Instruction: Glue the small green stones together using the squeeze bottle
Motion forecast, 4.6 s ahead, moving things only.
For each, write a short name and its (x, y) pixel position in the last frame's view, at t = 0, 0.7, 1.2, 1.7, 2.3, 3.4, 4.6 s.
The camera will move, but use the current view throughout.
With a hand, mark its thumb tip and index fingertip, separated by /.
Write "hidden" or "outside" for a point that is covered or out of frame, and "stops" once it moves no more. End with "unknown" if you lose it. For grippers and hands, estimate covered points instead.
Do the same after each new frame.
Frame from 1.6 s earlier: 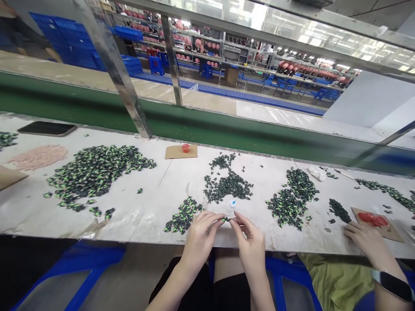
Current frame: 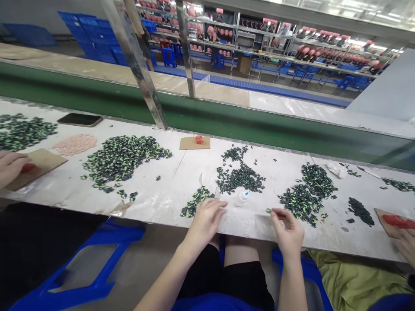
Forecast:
squeeze glue bottle with blue tip: (243, 199) (243, 199) (265, 204) (279, 210) (258, 211) (257, 210) (255, 205)
left hand: (223, 210)/(229, 205) (212, 199)/(217, 203) (235, 214)/(239, 213) (232, 212)/(237, 210) (230, 211)/(233, 212) stops
right hand: (272, 212)/(271, 212) (238, 205)/(246, 191) (259, 207)/(263, 206) (277, 206)/(274, 207) (256, 204)/(255, 211) (254, 204)/(253, 210) (247, 205)/(258, 204)

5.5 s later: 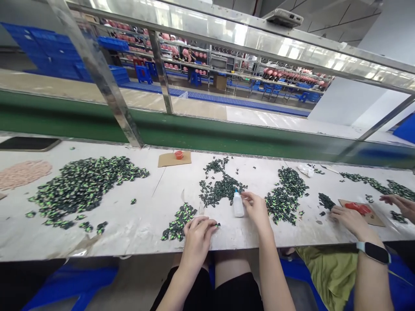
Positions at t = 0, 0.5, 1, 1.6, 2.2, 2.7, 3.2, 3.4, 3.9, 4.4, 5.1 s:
squeeze glue bottle with blue tip: (238, 205) (238, 205) (238, 205) (238, 205) (238, 205) (238, 205) (238, 205) (237, 202) (251, 206) (245, 213) (235, 216)
small green and black stone: (219, 225) (218, 221) (222, 216) (223, 222) (225, 224) (232, 227) hidden hidden hidden hidden hidden
tiny dark green piece: hidden hidden (225, 217) (225, 221) (227, 224) (233, 227) hidden hidden hidden hidden hidden
left hand: (211, 225)/(216, 225) (212, 222)/(218, 220) (216, 218)/(221, 216) (220, 222)/(225, 220) (223, 228)/(226, 225) (227, 229)/(232, 226) (192, 211)/(196, 212) (192, 210)/(199, 213) (215, 216)/(220, 217) (213, 221)/(218, 216) (210, 221)/(215, 221)
right hand: (244, 201)/(239, 194) (248, 202)/(244, 199) (226, 216)/(223, 214) (226, 224)/(222, 223) (227, 229)/(228, 214) (236, 228)/(233, 225) (236, 208)/(246, 202) (232, 203)/(238, 202) (250, 209)/(249, 206) (242, 213)/(243, 217) (234, 212)/(236, 223)

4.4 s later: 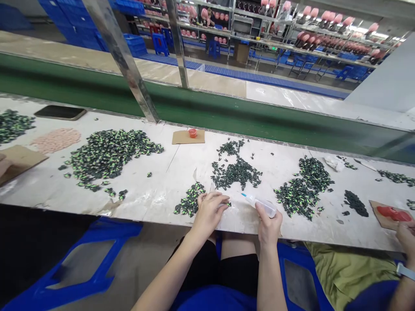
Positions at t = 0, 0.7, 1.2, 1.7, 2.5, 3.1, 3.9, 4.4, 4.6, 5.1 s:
squeeze glue bottle with blue tip: (261, 205) (249, 205) (248, 205) (249, 207) (262, 204) (228, 193) (220, 193) stops
small green and black stone: (230, 204) (228, 206) (228, 206) (228, 206) (227, 206) (222, 211) (222, 211) (231, 210) stops
left hand: (225, 205)/(230, 201) (222, 204)/(227, 205) (222, 205)/(226, 206) (221, 204)/(226, 206) (221, 206)/(226, 206) (218, 210)/(224, 210) (216, 211)/(222, 211) (226, 209)/(231, 208) (225, 209)/(231, 207) (224, 209)/(232, 210)
right hand: (256, 202)/(256, 206) (248, 200)/(247, 211) (247, 200)/(248, 211) (248, 200)/(248, 212) (259, 200)/(258, 203) (221, 194)/(226, 187) (242, 187)/(238, 190) (238, 209)/(236, 206) (235, 209)/(232, 208) (233, 214)/(229, 212)

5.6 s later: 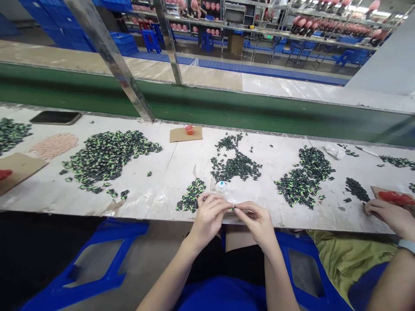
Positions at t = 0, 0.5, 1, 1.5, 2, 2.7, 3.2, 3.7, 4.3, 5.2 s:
small green and black stone: (233, 208) (234, 211) (237, 217) hidden hidden hidden hidden hidden hidden hidden
tiny dark green piece: (235, 208) (235, 211) (239, 218) (248, 199) (255, 183) (255, 200) (272, 207) (271, 197) hidden hidden
left hand: (227, 205)/(235, 208) (230, 212)/(236, 211) (235, 219)/(238, 213) (241, 220)/(244, 210) (236, 212)/(246, 207) (193, 220)/(198, 212) (158, 242)/(164, 233) (211, 259)/(213, 262) (218, 259)/(216, 250) (220, 254)/(219, 247)
right hand: (234, 210)/(232, 209) (235, 213)/(236, 218) (240, 218)/(241, 224) (269, 181)/(266, 179) (259, 184)/(254, 186) (260, 200)/(257, 202) (274, 209)/(273, 211) (273, 201)/(273, 203) (277, 199)/(275, 199) (278, 198)/(276, 199)

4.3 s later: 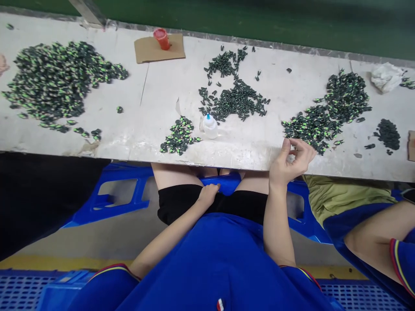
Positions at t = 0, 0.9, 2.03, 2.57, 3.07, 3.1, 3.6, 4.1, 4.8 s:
squeeze glue bottle with blue tip: (209, 126) (209, 126) (209, 126) (209, 126) (209, 126) (209, 126) (209, 126) (215, 129) (236, 128)
left hand: (220, 195)/(219, 189) (222, 192)/(221, 187) (208, 109)/(210, 121) (303, 64)/(301, 57) (314, 36)/(311, 32) (313, 28)/(310, 24) (176, 35)/(183, 38) (140, 149)/(150, 141) (194, 120)/(200, 122)
right hand: (289, 141)/(285, 143) (289, 140)/(286, 142) (306, 131)/(300, 134) (321, 55)/(321, 58) (321, 49)/(325, 47) (326, 44)/(330, 43) (264, 137)/(273, 118) (208, 132)/(216, 122) (238, 124)/(235, 120)

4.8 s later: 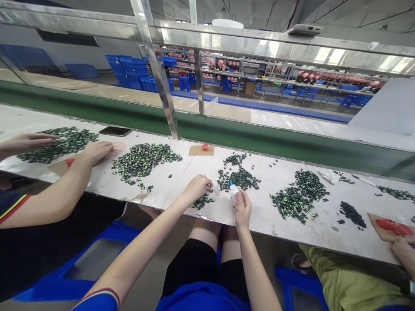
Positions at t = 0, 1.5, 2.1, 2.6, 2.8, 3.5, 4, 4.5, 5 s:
squeeze glue bottle with blue tip: (235, 194) (249, 201) (248, 201) (249, 201) (248, 202) (249, 192) (229, 190) stops
small green and black stone: hidden (231, 209) (232, 209) (232, 209) (232, 210) (232, 210) (215, 212) (217, 213) (230, 202)
left hand: (208, 187)/(211, 189) (227, 208)/(231, 209) (227, 208)/(230, 209) (227, 209)/(230, 209) (227, 208)/(230, 209) (226, 209)/(231, 211) (210, 212)/(213, 213) (212, 212)/(214, 213) (226, 203)/(229, 203)
right hand: (237, 192)/(235, 190) (250, 200)/(250, 210) (249, 200)/(249, 209) (250, 201)/(250, 210) (249, 201)/(249, 210) (247, 198)/(256, 198) (238, 203)/(245, 189) (244, 189)/(242, 193) (249, 199)/(244, 199)

